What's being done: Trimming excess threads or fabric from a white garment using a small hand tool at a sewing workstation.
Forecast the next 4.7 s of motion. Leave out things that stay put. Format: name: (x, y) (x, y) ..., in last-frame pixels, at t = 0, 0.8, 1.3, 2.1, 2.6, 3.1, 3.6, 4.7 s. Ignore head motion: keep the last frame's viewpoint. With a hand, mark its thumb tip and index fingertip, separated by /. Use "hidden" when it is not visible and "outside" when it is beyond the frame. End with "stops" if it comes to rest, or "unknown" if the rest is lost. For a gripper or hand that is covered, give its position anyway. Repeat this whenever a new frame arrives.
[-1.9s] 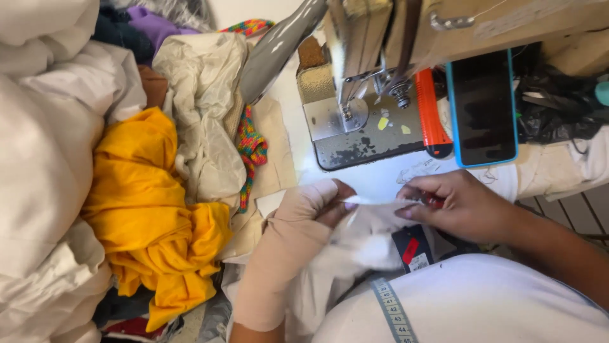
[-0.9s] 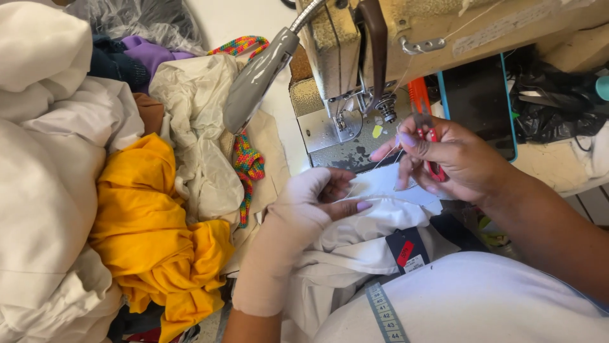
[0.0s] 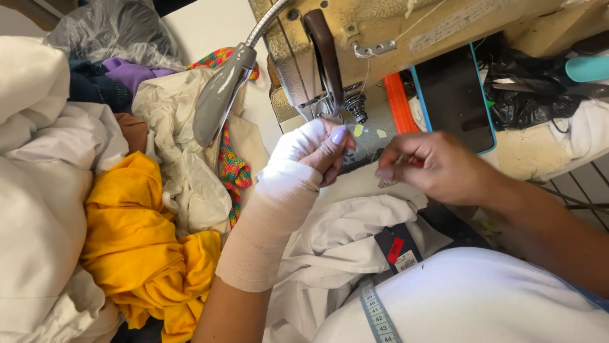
red thread snips: (409, 162) (408, 193) (417, 181) (313, 212) (387, 174) (548, 202) hidden hidden
loose white thread: (357, 152) (379, 151) (360, 164) (311, 172) (335, 169) hidden hidden hidden
left hand: (346, 131)/(351, 149) (389, 162)/(384, 166) (343, 181)/(339, 182) (318, 178)/(304, 188) (331, 166)/(327, 168) (422, 206)/(425, 155) (408, 175)/(399, 145) (336, 166)/(337, 155)
right hand: (379, 177)/(381, 176) (407, 202)/(405, 210) (408, 189)/(412, 194) (353, 190)/(342, 188) (375, 189)/(374, 172) (520, 209)/(508, 194) (470, 227)/(446, 215) (439, 200)/(419, 183)

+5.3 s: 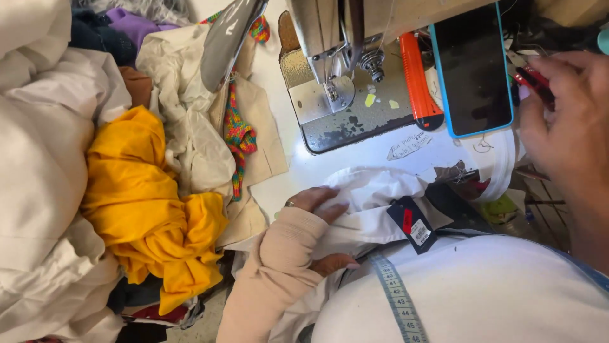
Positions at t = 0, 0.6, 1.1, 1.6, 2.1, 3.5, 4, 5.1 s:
white shirt with tag: (357, 217) (319, 224) (284, 216) (286, 256) (304, 195) (373, 194) (312, 206) (298, 193)
left hand: (347, 245)/(339, 195) (274, 284)/(229, 213) outside/(194, 317) outside (281, 198)/(298, 193) (244, 218)/(234, 184) (255, 165)/(262, 121) (320, 187)/(313, 197)
right hand: (528, 92)/(534, 58) (339, 188)/(330, 182) (268, 216)/(250, 205) (155, 274)/(131, 280) (302, 186)/(289, 135) (479, 183)/(485, 141) (352, 246)/(334, 234) (340, 158)/(343, 163)

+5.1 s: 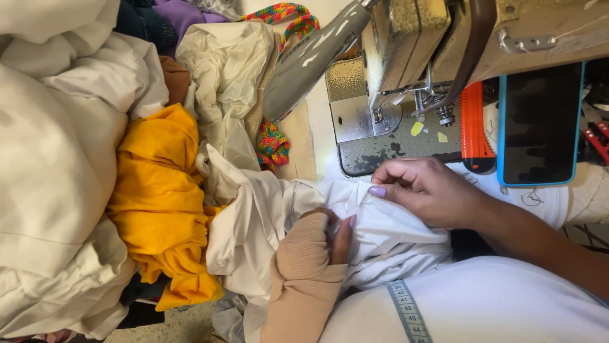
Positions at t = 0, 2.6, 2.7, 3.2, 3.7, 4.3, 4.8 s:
white shirt with tag: (314, 205) hidden hidden (305, 209) (299, 207) (346, 251) (362, 255)
right hand: (374, 192)/(376, 196) outside outside unknown

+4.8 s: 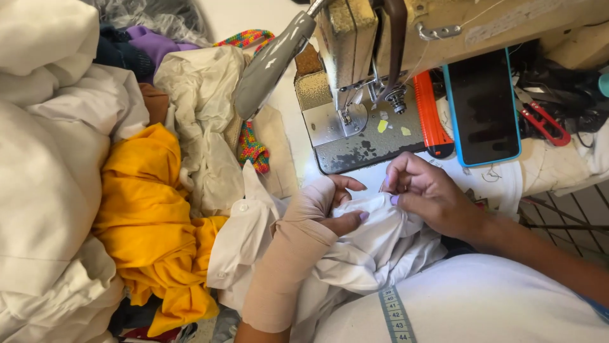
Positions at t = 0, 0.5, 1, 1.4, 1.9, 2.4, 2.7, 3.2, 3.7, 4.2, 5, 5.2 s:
white shirt with tag: (347, 243) (360, 247) (391, 227) (391, 230) (380, 239) (382, 236) (382, 239) (384, 240) (390, 242) (387, 244) (406, 243) (408, 244)
red thread snips: (540, 117) (540, 117) (540, 117) (539, 118) (463, 176) (431, 188) (428, 188) (434, 190) (429, 191) (426, 181) (439, 205) (436, 203)
left hand: (365, 215)/(361, 189) (389, 206)/(384, 210) (382, 198)/(378, 201) (395, 196)/(389, 193) (406, 198)/(395, 188) (407, 197)/(398, 186) (407, 200)/(400, 189) (409, 204)/(399, 192) (409, 205)/(399, 191) (385, 215)/(378, 194) (391, 221)/(394, 200) (382, 228)/(389, 201)
right hand: (397, 201)/(392, 187) (395, 210)/(405, 194) (420, 141)/(429, 131) (541, 129)/(546, 107) (473, 180)/(456, 150) (429, 200)/(413, 178) (419, 202)/(407, 178) (429, 202)/(417, 181) (416, 204)/(408, 183) (409, 208)/(402, 203) (418, 219)/(416, 217) (422, 215)/(418, 207)

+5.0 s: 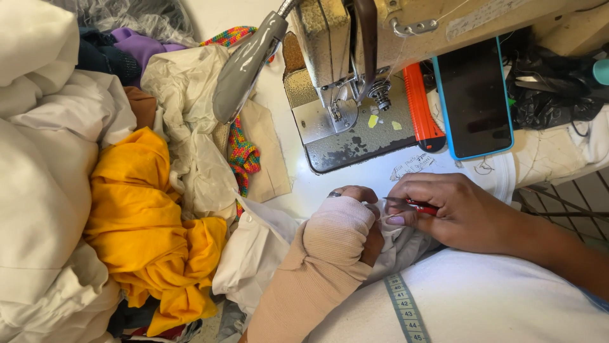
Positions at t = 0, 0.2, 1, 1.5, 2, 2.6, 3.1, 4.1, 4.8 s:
white shirt with tag: (385, 243) (388, 244) (362, 247) (359, 246) (358, 245) (358, 250) (360, 250) (353, 266) (355, 253)
red thread snips: (416, 206) (414, 203) (401, 193) (391, 195) (378, 196) (386, 196) (379, 199) (407, 205) (378, 206)
left hand: (373, 221)/(376, 200) (364, 228)/(372, 200) (367, 210)/(373, 208) (363, 210)/(369, 207) (363, 209)/(369, 207) (365, 220)/(362, 224) (366, 222)/(363, 223) (355, 223)/(353, 226) (359, 214)/(357, 210)
right hand: (395, 220)/(393, 218) (400, 216)/(396, 208) (398, 209)/(383, 180) (399, 210)/(391, 185) (396, 207)/(385, 190) (397, 205)/(395, 186) (391, 210)/(387, 188) (382, 209)/(376, 205) (390, 207)/(385, 215)

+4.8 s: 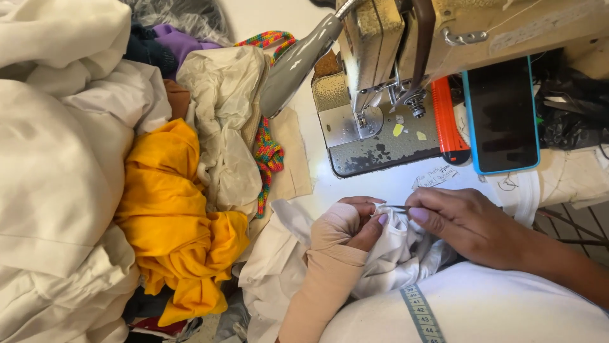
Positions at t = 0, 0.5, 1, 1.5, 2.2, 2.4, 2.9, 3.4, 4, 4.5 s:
white shirt with tag: (376, 255) (376, 252) (380, 252) (386, 254) (397, 254) (386, 263) (375, 252) stops
red thread snips: (404, 209) (397, 209) (393, 201) (429, 209) (439, 214) (431, 195) (412, 212) stops
left hand: (382, 216)/(380, 212) (383, 217)/(386, 215) (393, 226)/(394, 227) (391, 225)/(388, 234) (393, 221)/(392, 221) (405, 232)/(396, 239) (386, 214)/(382, 209) stops
right hand: (415, 212)/(407, 221) (401, 215)/(403, 216) (398, 202)/(415, 225) (402, 212)/(401, 214) (411, 223)/(415, 214) (402, 219)/(417, 210) (408, 214)/(400, 220) (406, 217)/(401, 220) (405, 219)/(405, 223) (406, 219)/(408, 225)

